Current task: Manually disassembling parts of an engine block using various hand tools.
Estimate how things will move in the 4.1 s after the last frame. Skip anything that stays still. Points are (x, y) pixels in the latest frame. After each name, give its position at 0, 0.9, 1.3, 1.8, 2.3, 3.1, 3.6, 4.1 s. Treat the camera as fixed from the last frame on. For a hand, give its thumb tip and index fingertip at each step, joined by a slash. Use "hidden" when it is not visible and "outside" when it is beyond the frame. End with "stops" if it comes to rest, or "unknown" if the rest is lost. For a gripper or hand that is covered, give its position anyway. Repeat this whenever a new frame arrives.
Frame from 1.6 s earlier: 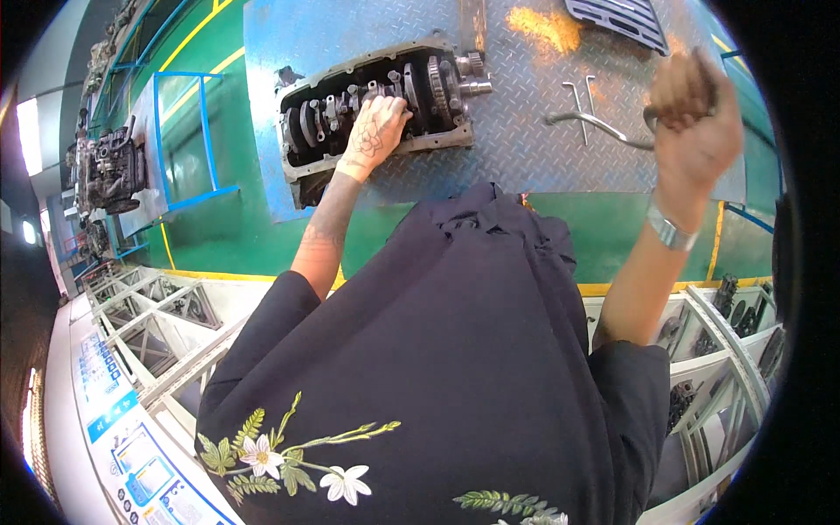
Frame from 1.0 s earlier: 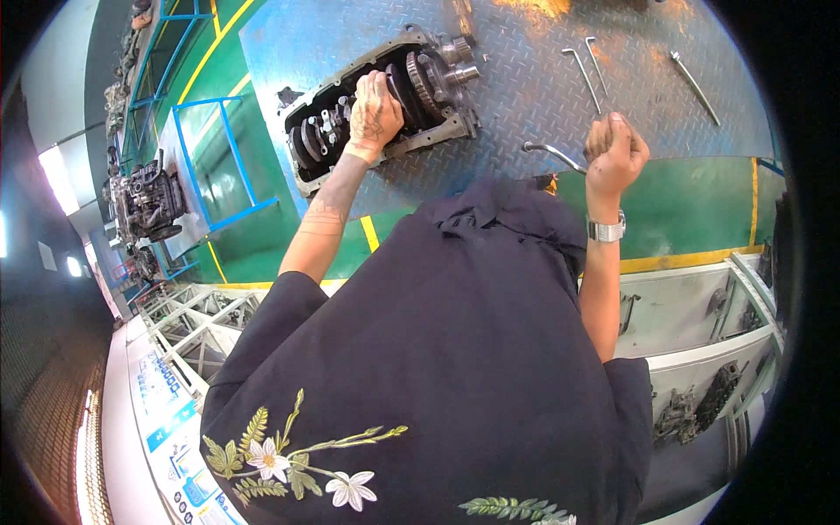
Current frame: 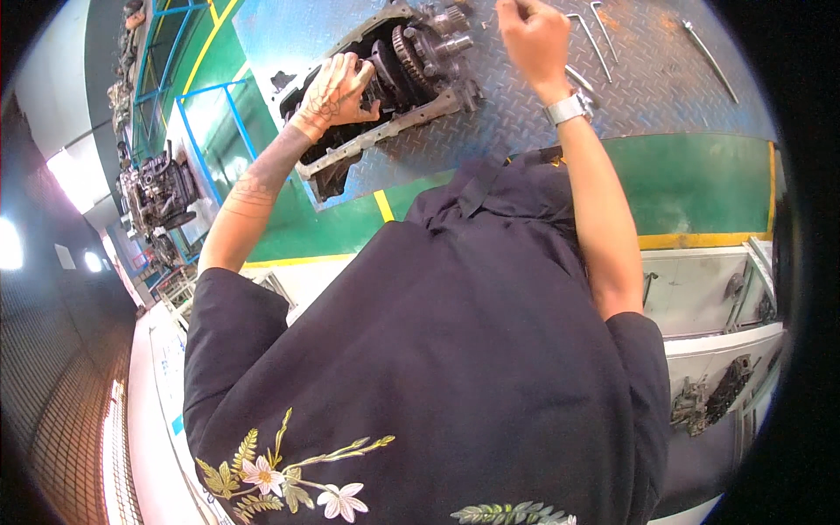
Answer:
steel speed handle wrench: (577, 81) (577, 81) (577, 81) (577, 81) (577, 81) (577, 81) (577, 81) (500, 61)
dark metal bearing cap with bolts: (365, 89) (502, 127) (644, 196) (664, 281) (657, 283) hidden hidden hidden
left hand: (376, 101)/(365, 66) (499, 147)/(525, 91) (618, 218)/(674, 172) (492, 205)/(486, 195) (494, 265)/(480, 267) (452, 227)/(445, 223) (360, 114)/(347, 105) (357, 104)/(353, 93)
right hand: outside/(509, 14) (501, 88)/(471, 130) (648, 193)/(628, 179) (662, 272)/(660, 272) (656, 274)/(650, 283) (665, 178)/(674, 177) (589, 92)/(597, 78) (557, 89)/(562, 101)

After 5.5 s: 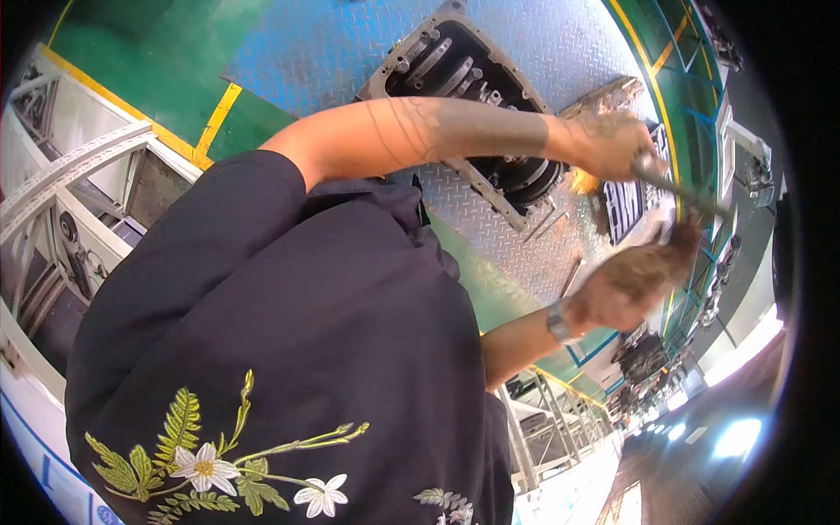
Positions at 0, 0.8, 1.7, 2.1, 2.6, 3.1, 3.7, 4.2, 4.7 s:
steel speed handle wrench: (646, 171) (616, 178) (559, 231) (593, 226) (622, 202) (545, 254) (606, 211) (644, 178) (649, 157)
left hand: (655, 183)/(636, 181) (612, 235)/(596, 218) (572, 294)/(576, 275) (613, 263)/(605, 256) (623, 237)/(620, 229) (566, 274)/(574, 253) (644, 228)/(633, 228) (663, 183)/(668, 172) (669, 181)/(664, 167)
right hand: (670, 273)/(684, 228) (687, 320)/(647, 320) (694, 312)/(644, 327) (629, 368)/(623, 350) (685, 292)/(665, 312) (688, 300)/(707, 270) (598, 397)/(600, 374) (744, 305)/(715, 326) (727, 259)/(708, 282)

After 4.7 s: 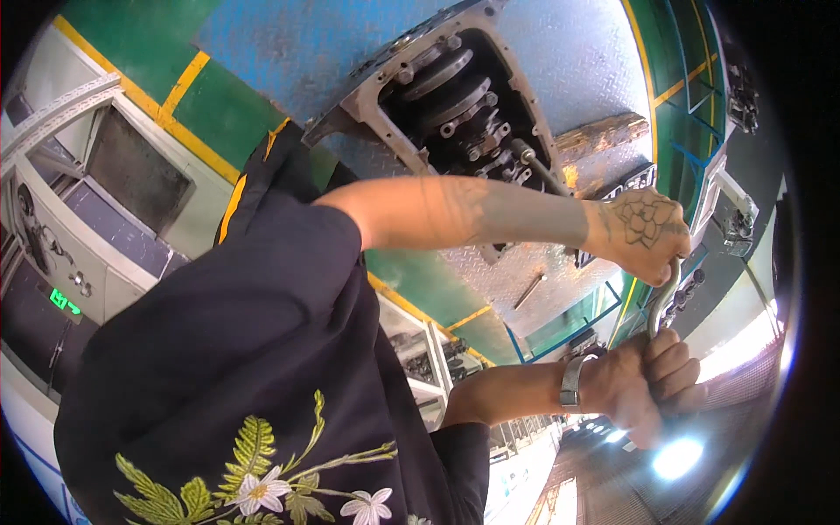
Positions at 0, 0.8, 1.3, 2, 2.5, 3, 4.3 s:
steel speed handle wrench: (650, 239) (626, 245) (630, 254) (586, 234) (591, 179) (633, 178) (616, 256)
left hand: (662, 274)/(662, 258) (627, 264)/(624, 253) (637, 259)/(638, 253) (616, 238)/(597, 240) (608, 175)/(591, 181) (648, 166)/(628, 169) (642, 253)/(641, 236)
right hand: (687, 405)/(663, 408) (726, 378)/(698, 376) (690, 395)/(667, 381) (745, 149)/(723, 141) (765, 179)/(756, 170) (757, 260)/(736, 261) (759, 262)/(718, 278)

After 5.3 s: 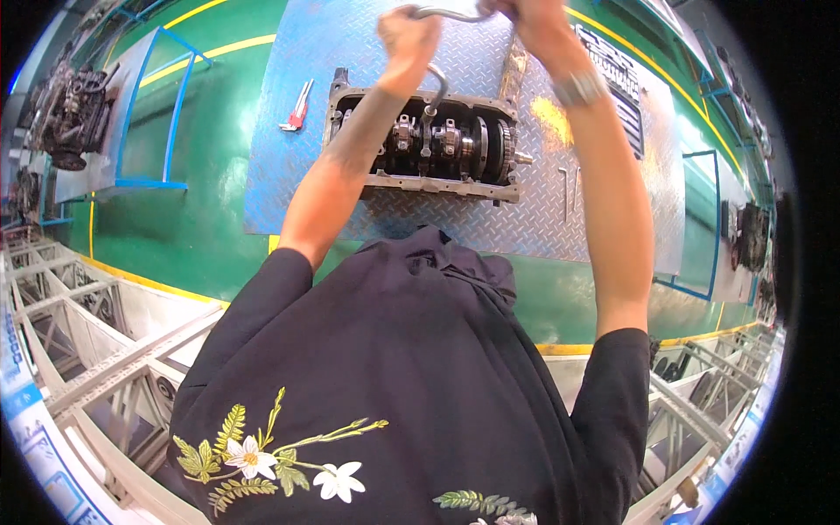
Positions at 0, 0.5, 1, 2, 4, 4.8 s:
steel speed handle wrench: (409, 29) (465, 66) (454, 86) (477, 36) (588, 59) (496, 121)
left hand: (437, 22)/(439, 24) (516, 42)/(502, 42) (480, 69)/(478, 78) (509, 26)/(510, 29) (431, 117)/(422, 108) (513, 134)/(506, 117)
right hand: outside outside outside outside/(539, 1) (694, 63)/(688, 105) (656, 124)/(636, 171)

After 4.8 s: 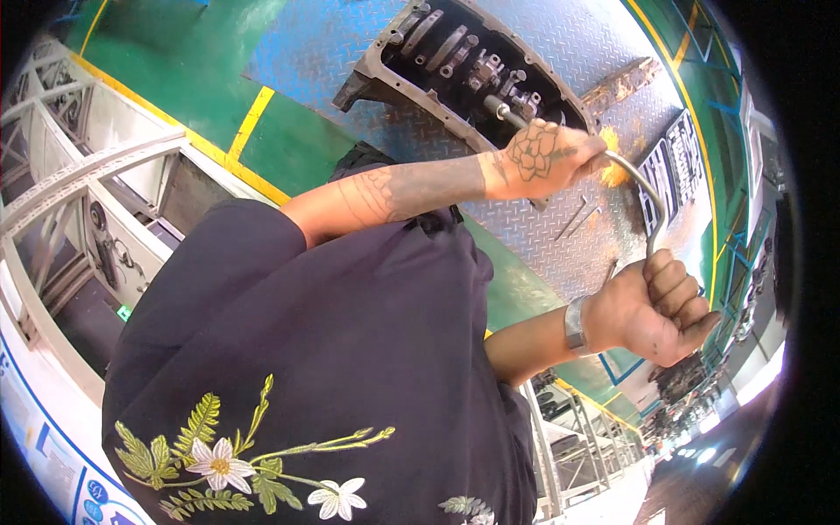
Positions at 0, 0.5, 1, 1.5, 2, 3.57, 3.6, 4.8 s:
steel speed handle wrench: (597, 154) (604, 125) (615, 101) (616, 90) (620, 60) (626, 164) (632, 161) (616, 131)
left hand: (594, 169)/(600, 149) (616, 175)/(608, 167) (645, 179)/(621, 165) (630, 165)/(609, 135) (567, 111)/(551, 89) (582, 183)/(564, 169) (594, 178)/(579, 165) (594, 167)/(576, 145)
right hand: (712, 316)/(670, 324) (734, 336)/(653, 261) (772, 267)/(679, 235) (763, 191)/(711, 199) (735, 147)/(695, 176) (654, 39)/(624, 61) (646, 41)/(615, 51) (570, 20)/(571, 16)

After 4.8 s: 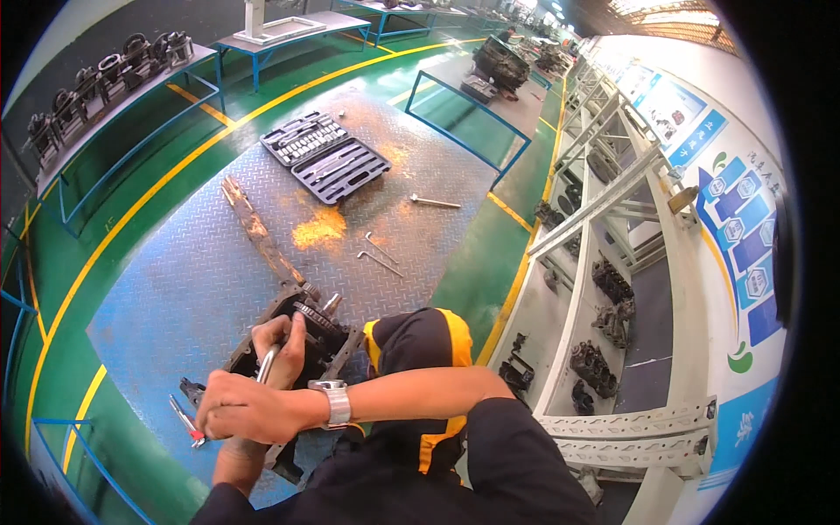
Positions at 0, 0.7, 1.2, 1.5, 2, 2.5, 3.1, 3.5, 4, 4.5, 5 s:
steel speed handle wrench: (273, 350) (286, 421) (232, 336) (246, 432) (254, 352) (284, 433) (241, 404) (214, 382) (182, 352) (224, 420) (248, 429)
left hand: (311, 328)/(298, 346) (310, 413)/(288, 430) (243, 340)/(236, 332) (254, 415)/(246, 425) (264, 319)/(263, 349) (295, 420)/(292, 431) (243, 405)/(251, 419) (245, 380)/(244, 382) (252, 358)/(221, 339) (293, 387)/(285, 375) (299, 387)/(289, 378)
right hand: (224, 446)/(220, 439) (191, 390)/(203, 382) (205, 409)/(209, 396) (179, 376)/(190, 369) (198, 449)/(217, 448) (183, 393)/(185, 382) (186, 408)/(177, 408) (196, 431)/(181, 424) (195, 392)/(206, 397) (248, 382)/(270, 390) (271, 363)/(332, 353)

